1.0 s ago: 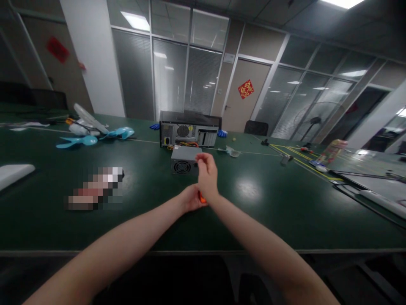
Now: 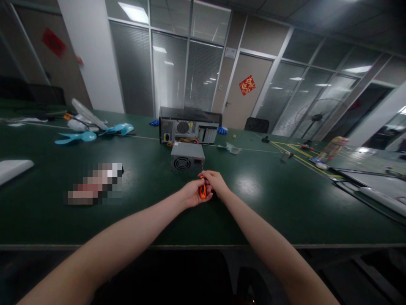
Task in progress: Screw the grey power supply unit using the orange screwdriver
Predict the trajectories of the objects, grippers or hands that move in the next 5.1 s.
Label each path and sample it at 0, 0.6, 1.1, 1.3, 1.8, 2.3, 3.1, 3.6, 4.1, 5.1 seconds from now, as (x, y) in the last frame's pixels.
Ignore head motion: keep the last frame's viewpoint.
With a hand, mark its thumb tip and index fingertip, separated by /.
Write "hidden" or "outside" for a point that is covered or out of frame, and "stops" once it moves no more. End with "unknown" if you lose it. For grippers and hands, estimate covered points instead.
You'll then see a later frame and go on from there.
right hand: (203, 172)/(200, 176) (202, 170)/(201, 175) (209, 165)/(205, 170) (216, 162)/(209, 162) (217, 161)/(205, 162) (209, 167)/(205, 164) (205, 173)/(203, 168) stops

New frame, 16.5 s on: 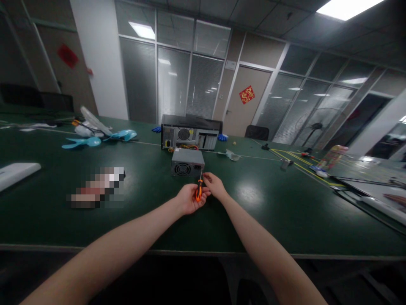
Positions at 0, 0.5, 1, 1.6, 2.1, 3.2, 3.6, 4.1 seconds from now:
left hand: (201, 185)/(207, 188) (200, 185)/(206, 188) (202, 187)/(205, 188) (192, 180)/(198, 184) (194, 184)/(199, 187) (194, 182)/(198, 186) stops

